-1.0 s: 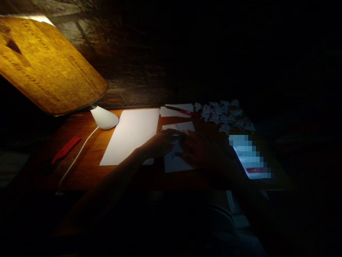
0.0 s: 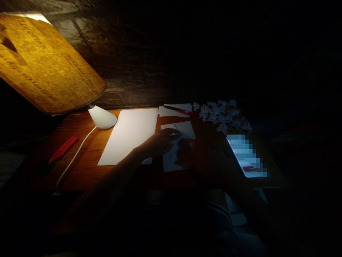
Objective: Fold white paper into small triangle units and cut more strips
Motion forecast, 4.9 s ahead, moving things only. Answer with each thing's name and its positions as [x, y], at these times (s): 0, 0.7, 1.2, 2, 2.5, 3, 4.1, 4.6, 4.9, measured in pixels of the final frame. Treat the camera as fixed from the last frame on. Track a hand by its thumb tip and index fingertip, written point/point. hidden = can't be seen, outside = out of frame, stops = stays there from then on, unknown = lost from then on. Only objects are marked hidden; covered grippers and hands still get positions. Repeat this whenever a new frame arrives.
left hand: [171, 145]/[183, 137] [171, 144]/[183, 141] [173, 141]/[179, 130] [177, 143]/[179, 131] [173, 144]/[180, 131] [172, 143]/[178, 133] [175, 144]/[180, 133] [171, 144]/[183, 138] [173, 142]/[182, 135]
right hand: [187, 163]/[185, 152] [177, 163]/[181, 144] [176, 163]/[181, 146] [175, 162]/[182, 143] [171, 147]/[179, 136] [172, 148]/[179, 137] [184, 167]/[188, 152] [175, 163]/[182, 147] [176, 163]/[181, 148]

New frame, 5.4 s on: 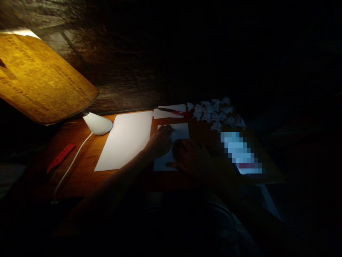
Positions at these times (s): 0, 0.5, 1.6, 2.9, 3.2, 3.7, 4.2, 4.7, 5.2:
small folded white paper strip: [173, 139] [173, 139] [171, 136] [172, 132] [170, 131] [168, 127] [166, 117] [167, 121] [168, 123]
left hand: [169, 140]/[176, 133] [170, 137]/[174, 128] [167, 138]/[174, 129] [167, 138]/[170, 125] [168, 137]/[171, 126] [164, 129]/[165, 119] [168, 127]/[165, 125] [162, 123]/[158, 124] [162, 124]/[159, 125]
right hand: [169, 165]/[177, 149] [169, 166]/[176, 150] [179, 139]/[177, 140] unknown

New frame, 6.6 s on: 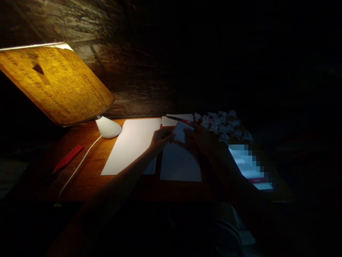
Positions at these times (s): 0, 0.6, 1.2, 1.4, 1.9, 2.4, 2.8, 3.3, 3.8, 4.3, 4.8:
small folded white paper strip: [181, 133] [182, 135] [181, 139] [180, 139] [180, 140] [180, 140] [181, 141] [183, 141] [181, 128] [180, 129] [174, 139]
left hand: [178, 134]/[173, 136] [179, 138]/[175, 139] [178, 139]/[174, 143] [178, 139]/[174, 143] [177, 139]/[174, 142] [178, 138]/[173, 143] [178, 139]/[172, 143] [176, 139]/[172, 143] [172, 131]/[169, 138] [173, 132]/[167, 138] [175, 129]/[166, 139]
right hand: [183, 129]/[185, 129] [182, 129]/[184, 131] [181, 131]/[184, 134] [183, 130]/[185, 134] [183, 131]/[185, 134] [184, 130]/[185, 132] [184, 128]/[187, 133] [185, 128]/[189, 132] [177, 137]/[181, 132] [178, 138]/[180, 128] [174, 147]/[174, 134]

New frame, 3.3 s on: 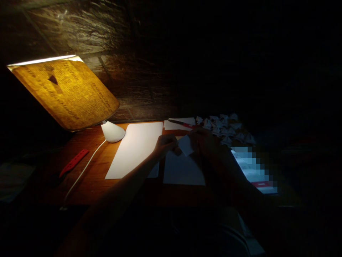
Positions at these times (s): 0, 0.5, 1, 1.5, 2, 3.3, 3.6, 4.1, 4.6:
small folded white paper strip: [185, 145] [184, 132] [183, 133] [177, 143] [178, 145] [179, 148] stops
left hand: [179, 143]/[175, 146] [175, 135]/[172, 142] [176, 136]/[170, 142] [177, 133]/[169, 143] [179, 136]/[171, 145] [179, 137]/[175, 143] [181, 140]/[175, 146] [180, 138]/[175, 142] [181, 138]/[176, 142]
right hand: [187, 132]/[192, 136] [180, 141]/[183, 136] [181, 141]/[183, 132] [177, 151]/[176, 138] [176, 143]/[177, 140] [182, 141]/[184, 142] stops

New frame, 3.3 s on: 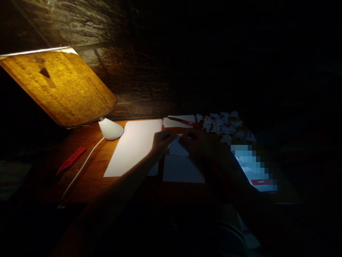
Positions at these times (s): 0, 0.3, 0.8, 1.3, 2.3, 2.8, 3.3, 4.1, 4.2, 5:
small folded white paper strip: [178, 146] [179, 147] [178, 146] [177, 146] [175, 141] [178, 141] [176, 136] [178, 134] [177, 134] [179, 131]
left hand: [179, 135]/[174, 141] [181, 137]/[175, 143] [179, 135]/[174, 140] [180, 136]/[176, 139] [172, 131]/[169, 136] [173, 132]/[169, 136] [168, 128]/[163, 134] [168, 130]/[168, 127] [169, 131]/[168, 129] [172, 131]/[168, 133]
right hand: [182, 138]/[184, 140] [181, 139]/[183, 140] [181, 137]/[184, 141] [180, 138]/[184, 141] [184, 133]/[187, 136] [186, 132]/[189, 136] [178, 139]/[177, 137] [180, 138]/[178, 135] [180, 138]/[178, 136] [191, 122]/[186, 137]

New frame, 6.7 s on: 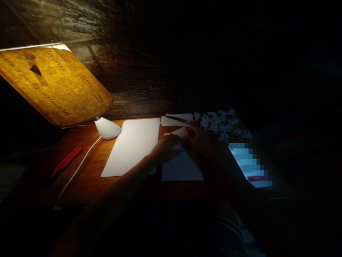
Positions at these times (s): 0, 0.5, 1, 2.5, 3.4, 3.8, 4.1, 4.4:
small folded white paper strip: [179, 139] [177, 143] [177, 143] [180, 148] stops
left hand: [180, 151]/[184, 145] [182, 151]/[177, 143] [180, 151]/[177, 142] [173, 143]/[174, 144] stops
right hand: [185, 137]/[186, 134] [179, 139]/[181, 138] [182, 142]/[181, 141] [184, 141]/[181, 142] [183, 140]/[178, 138] [184, 141]/[178, 140] [181, 146]/[178, 142] [180, 147]/[178, 143]

